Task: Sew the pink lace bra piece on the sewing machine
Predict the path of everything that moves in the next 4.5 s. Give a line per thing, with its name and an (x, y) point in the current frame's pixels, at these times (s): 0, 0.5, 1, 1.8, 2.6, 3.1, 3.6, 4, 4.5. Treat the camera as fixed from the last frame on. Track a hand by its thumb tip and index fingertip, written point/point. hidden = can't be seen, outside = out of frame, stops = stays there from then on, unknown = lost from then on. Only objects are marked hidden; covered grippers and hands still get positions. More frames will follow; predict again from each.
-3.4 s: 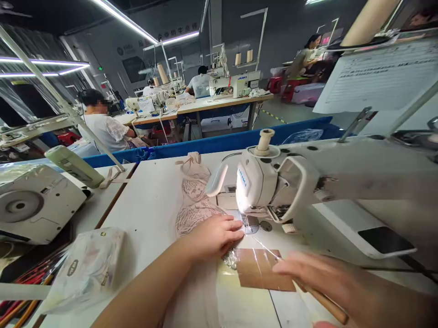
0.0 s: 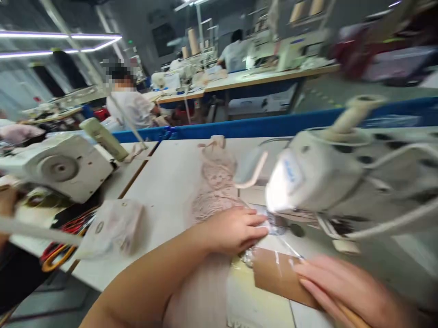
wooden-handled awl: (319, 284) (320, 276) (315, 271) (315, 273) (312, 277) (310, 278) (315, 278) (318, 278) (311, 274)
right hand: (316, 285)/(301, 277) (315, 275)/(298, 274) (309, 268)/(295, 267) (306, 270)/(291, 264) (313, 278)/(295, 271) (306, 276)/(292, 270) (307, 274)/(294, 271) (312, 275)/(298, 275) (309, 270)/(297, 275)

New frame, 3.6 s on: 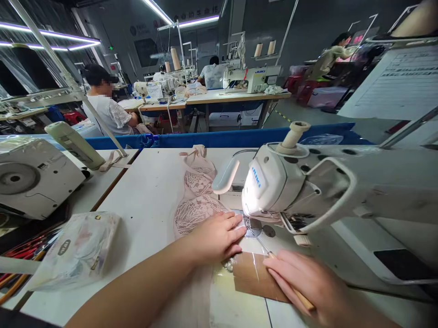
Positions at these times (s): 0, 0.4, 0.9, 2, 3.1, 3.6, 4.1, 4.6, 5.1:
wooden-handled awl: (282, 273) (284, 273) (278, 271) (279, 274) (289, 280) (287, 279) (284, 278) (285, 276) (288, 276)
left hand: (242, 249)/(244, 230) (244, 250)/(245, 231) (245, 251)/(245, 231) (242, 253)/(244, 230) (242, 255)/(244, 232) (243, 253)/(245, 230) (243, 252)/(244, 229) (243, 252)/(245, 229) (233, 230)/(225, 239)
right hand: (276, 271)/(266, 271) (279, 271)/(269, 273) (277, 267)/(268, 274) (272, 271)/(266, 274) (296, 277)/(289, 292) unknown

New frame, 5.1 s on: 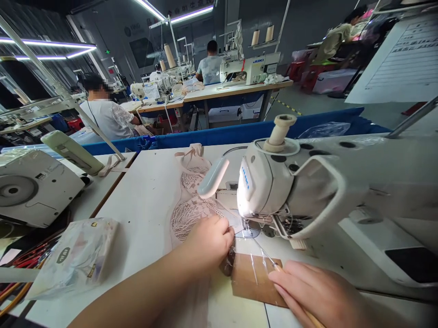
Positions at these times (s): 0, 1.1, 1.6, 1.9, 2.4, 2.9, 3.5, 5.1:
wooden-handled awl: (284, 282) (295, 276) (289, 276) (284, 276) (269, 270) (270, 266) (272, 267) (268, 267)
left hand: (230, 232)/(222, 241) (238, 232)/(222, 237) (236, 233)/(223, 238) (238, 231)/(235, 236) (237, 240)/(240, 231) (237, 236)/(239, 230) (238, 236)/(242, 231) (241, 228)/(242, 226)
right hand: (302, 283)/(297, 306) (301, 279)/(287, 291) (296, 277)/(288, 293) (297, 277)/(286, 293) (290, 272)/(275, 282) (291, 266)/(278, 281) (289, 266)/(277, 282) (289, 269)/(277, 285)

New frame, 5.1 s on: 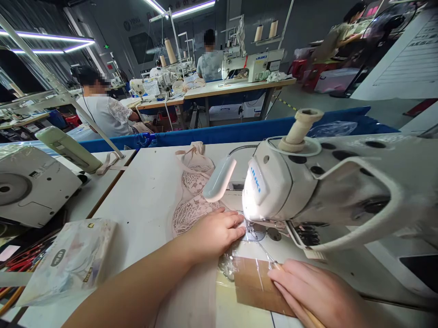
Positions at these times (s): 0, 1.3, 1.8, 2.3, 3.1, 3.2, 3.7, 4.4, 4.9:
pink lace bra piece: (193, 216) (182, 226) (176, 236) (164, 258) (157, 278) (154, 282) (161, 280) (184, 298) (186, 278)
wooden-handled awl: (287, 284) (338, 275) (317, 255) (303, 242) stops
left hand: (245, 232)/(245, 229) (219, 244)/(229, 232) (188, 301)/(199, 276) outside/(179, 327) outside outside outside (210, 251)/(201, 254) (210, 242)/(206, 236)
right hand: (302, 280)/(287, 295) (316, 258)/(316, 259) unknown

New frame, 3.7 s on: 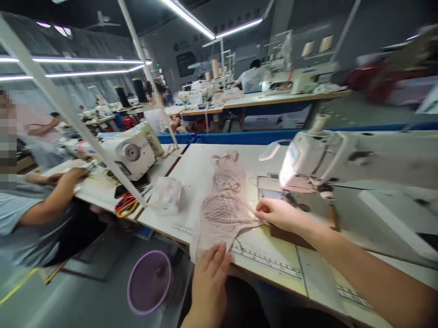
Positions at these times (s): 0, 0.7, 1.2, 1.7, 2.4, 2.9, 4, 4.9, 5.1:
pink lace bra piece: (221, 211) (239, 218) (241, 208) (242, 210) (244, 213) stops
left hand: (219, 269)/(233, 256) (259, 195)/(250, 199) (259, 191)/(253, 193) (262, 193)/(254, 196) (262, 198)/(254, 201) (264, 197)/(255, 201) (259, 197)/(254, 200) stops
right hand: (258, 213)/(261, 215) (264, 195)/(259, 197) (262, 191)/(261, 202) (260, 194)/(262, 205) (268, 185)/(265, 200) (262, 188)/(264, 200) (259, 191)/(263, 200) (265, 186)/(264, 196) (261, 191)/(265, 199)

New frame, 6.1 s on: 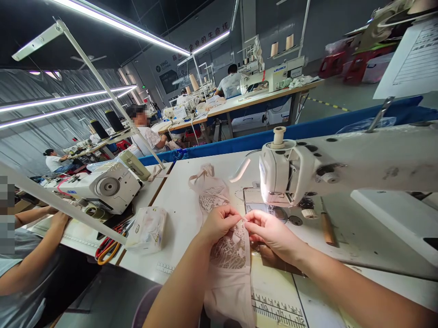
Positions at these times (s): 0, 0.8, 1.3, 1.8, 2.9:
pink lace bra piece: (228, 246) (226, 245) (210, 261) (208, 275) outside
left hand: (241, 219)/(237, 221) (238, 227)/(232, 227) (221, 264)/(220, 254) (221, 261)/(219, 270) outside
right hand: (241, 222)/(246, 225) (239, 220)/(242, 221) (373, 231)/(420, 235) (316, 281)/(316, 258) outside

